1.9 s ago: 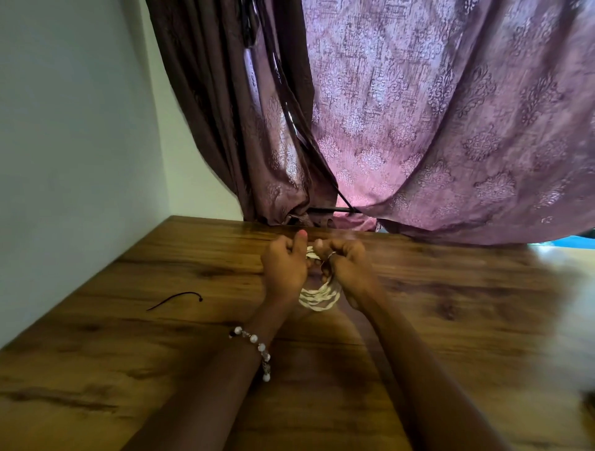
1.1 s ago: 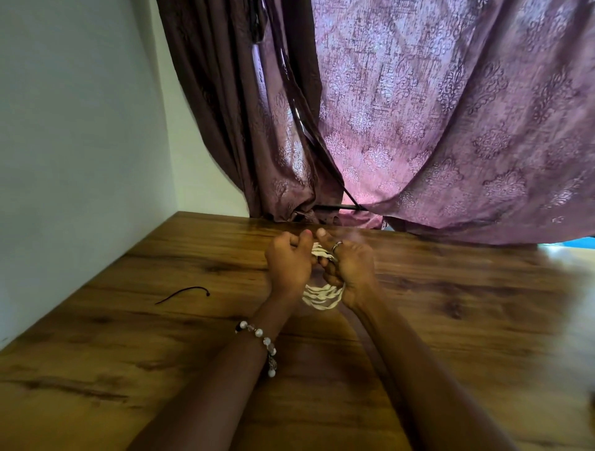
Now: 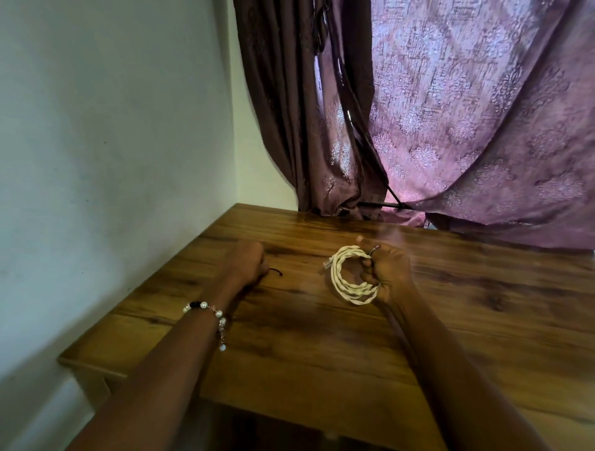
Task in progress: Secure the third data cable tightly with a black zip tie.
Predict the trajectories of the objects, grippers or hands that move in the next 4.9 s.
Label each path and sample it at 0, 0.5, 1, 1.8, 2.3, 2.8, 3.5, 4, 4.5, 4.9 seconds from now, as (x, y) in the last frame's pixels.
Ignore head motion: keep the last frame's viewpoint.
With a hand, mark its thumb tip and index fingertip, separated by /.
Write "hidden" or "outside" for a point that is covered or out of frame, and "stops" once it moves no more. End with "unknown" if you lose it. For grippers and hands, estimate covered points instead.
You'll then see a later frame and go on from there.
white twisted data cable: (353, 275) (384, 265) (389, 271) (371, 274) (371, 273) (372, 276) (376, 269) (383, 276) stops
black zip tie: (273, 271) (345, 227) (351, 247) (354, 239) (359, 236) (360, 237) (361, 235) (373, 241) (375, 244) (374, 249)
left hand: (267, 265)/(261, 270) (346, 237)/(347, 239) (350, 231)/(345, 232) (358, 248)/(362, 253) (368, 244)/(372, 253) (370, 242)/(369, 251) (369, 238)/(368, 246) (368, 242)/(373, 235) (371, 243)/(371, 238) (370, 248)/(373, 241)
right hand: (357, 239)/(364, 252) (388, 229)/(393, 242) (388, 235)/(391, 249) (368, 238)/(373, 241) (368, 241)/(368, 241) (367, 242)/(367, 243) (376, 246)/(372, 241) (376, 248)/(376, 250) (375, 249)/(375, 252) (375, 251)/(373, 255)

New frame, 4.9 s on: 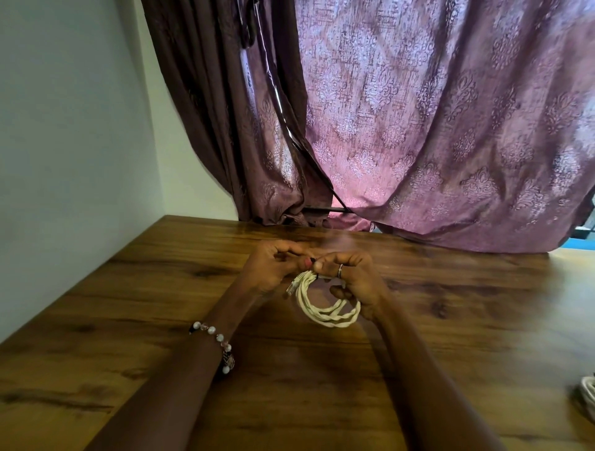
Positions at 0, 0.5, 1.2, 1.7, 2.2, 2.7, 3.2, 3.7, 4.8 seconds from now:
black zip tie: (314, 265) (313, 268) (313, 270) (314, 272) (315, 275) (312, 271) (312, 272) (314, 272) (324, 247)
left hand: (311, 263)/(313, 255) (310, 265)/(312, 259) (311, 268)/(312, 259) (310, 268)/(311, 261) (308, 271)/(312, 262) (306, 272)/(309, 263) (307, 271)/(308, 263) (307, 259)/(311, 257) (330, 268)/(331, 269)
right hand: (316, 266)/(314, 271) (315, 270)/(313, 273) (313, 272)/(312, 275) (318, 277)/(313, 279) (321, 278)/(314, 281) (313, 275)/(313, 279) (319, 276)/(314, 280) (313, 263)/(313, 265) (323, 257)/(321, 261)

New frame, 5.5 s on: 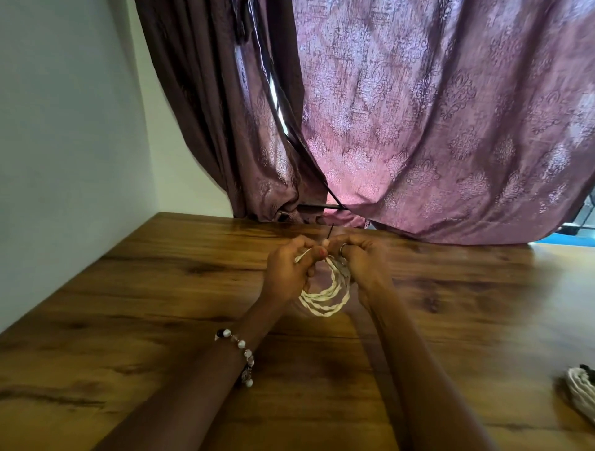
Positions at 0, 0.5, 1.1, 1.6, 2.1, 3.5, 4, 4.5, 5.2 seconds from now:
white twisted data cable: (324, 284) (321, 287) (328, 293) (327, 287) (318, 265) (309, 245) (309, 249) stops
black zip tie: (329, 236) (330, 245) (335, 251) (331, 249) (329, 249) (320, 265) stops
left hand: (322, 248)/(322, 254) (326, 250)/(328, 256) (330, 254)/(329, 263) (327, 262)/(329, 261) (330, 256)/(315, 227) (317, 269)/(317, 243) (318, 277)/(317, 249) (320, 272)/(316, 242) (314, 274)/(313, 241)
right hand: (332, 247)/(325, 243) (330, 243)/(327, 243) (338, 239)/(334, 244) (333, 237)/(328, 244) (333, 236)/(330, 239) (330, 270)/(344, 245) (329, 268)/(332, 247) (329, 265)/(324, 248) (323, 269)/(318, 261)

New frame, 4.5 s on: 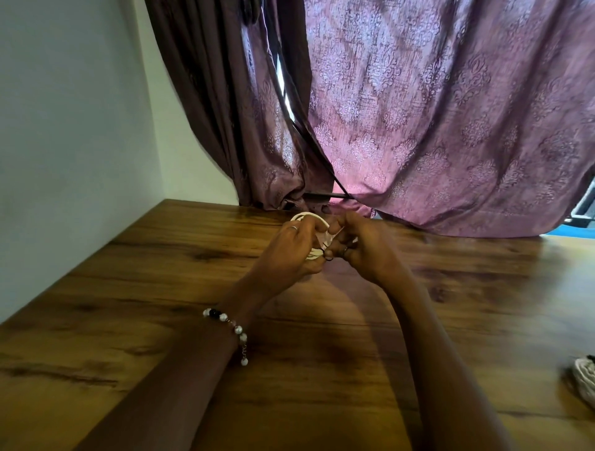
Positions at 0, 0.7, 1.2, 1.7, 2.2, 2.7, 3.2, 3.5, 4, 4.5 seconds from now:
white twisted data cable: (313, 236) (312, 237) (311, 238) (307, 238) (308, 240) (306, 242) (303, 240) (303, 241) (302, 239) (296, 243)
black zip tie: (325, 254) (324, 254) (324, 255) (320, 253) (320, 247) (317, 244) (315, 244) (314, 246) (314, 244) (306, 244)
left hand: (327, 259)/(323, 230) (321, 262)/(320, 228) (321, 264)/(321, 231) (317, 260)/(315, 228) (321, 256)/(315, 229) (326, 253)/(311, 220) (322, 254)/(309, 222) (321, 257)/(308, 223) (322, 256)/(308, 213) (310, 256)/(289, 188)
right hand: (336, 253)/(331, 236) (330, 257)/(325, 249) (328, 258)/(337, 229) (322, 251)/(334, 226) (322, 244)/(323, 242) (320, 240)/(316, 239) (325, 247)/(314, 238) (327, 245)/(311, 242) (330, 243)/(317, 212) (311, 242)/(305, 229)

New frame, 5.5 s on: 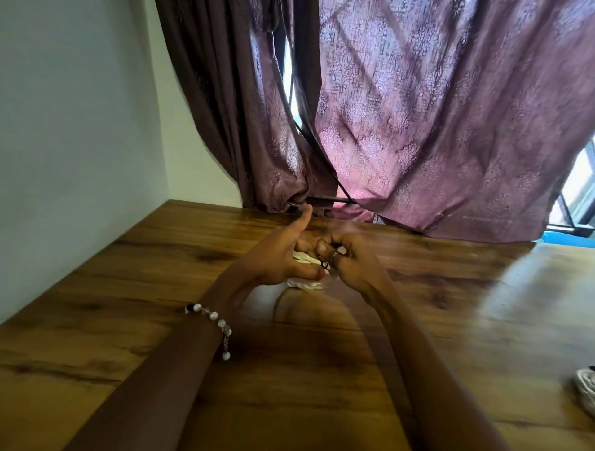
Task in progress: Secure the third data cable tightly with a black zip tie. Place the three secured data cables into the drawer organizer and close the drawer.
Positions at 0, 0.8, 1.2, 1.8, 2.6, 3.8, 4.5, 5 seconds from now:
white twisted data cable: (305, 269) (318, 285) (331, 284) (358, 269) (510, 385) (556, 381) outside outside
black zip tie: (324, 265) (330, 258) (337, 252) (344, 242) (470, 336) (524, 342) outside hidden
coiled white data cable: (586, 390) (586, 390) (586, 390) (586, 390) (586, 390) outside hidden outside
left hand: (323, 276)/(310, 203) (332, 272)/(333, 210) (337, 268)/(332, 210) (348, 252)/(340, 239) (498, 334)/(471, 330) (534, 352)/(512, 351) outside outside
right hand: (321, 248)/(319, 255) (333, 243)/(327, 248) (342, 233)/(338, 243) (380, 235)/(366, 243) (534, 403)/(529, 367) outside unknown

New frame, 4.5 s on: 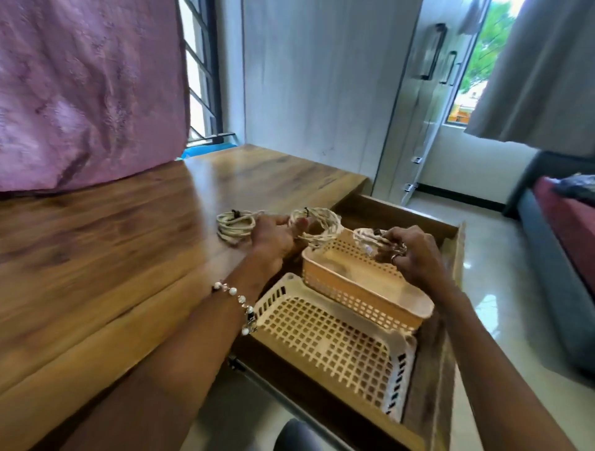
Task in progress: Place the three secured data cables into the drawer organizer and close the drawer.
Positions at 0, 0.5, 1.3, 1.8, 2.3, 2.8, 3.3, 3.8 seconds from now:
white twisted data cable: (315, 226) (350, 264) (344, 267) stops
coiled white data cable: (376, 242) (388, 286) (400, 289) stops
coiled white data cable: (237, 226) (237, 226) (237, 226) (250, 226) (323, 300) (316, 333) stops
wooden drawer: (353, 312) (353, 312) (353, 312) (353, 312) (353, 312) (353, 312) (344, 308) (310, 281)
left hand: (308, 219)/(303, 221) (342, 260)/(343, 256) (220, 185)/(217, 192) (238, 218)/(226, 215) (305, 301)/(302, 297) (303, 302)/(296, 294) (331, 282)/(334, 273) (265, 253)/(263, 246)
right hand: (385, 256)/(381, 238) (394, 299)/(392, 285) (298, 199)/(294, 206) (259, 203)/(266, 214) (340, 279)/(337, 282) (358, 297)/(358, 296) (426, 302)/(450, 300) (362, 264)/(378, 271)

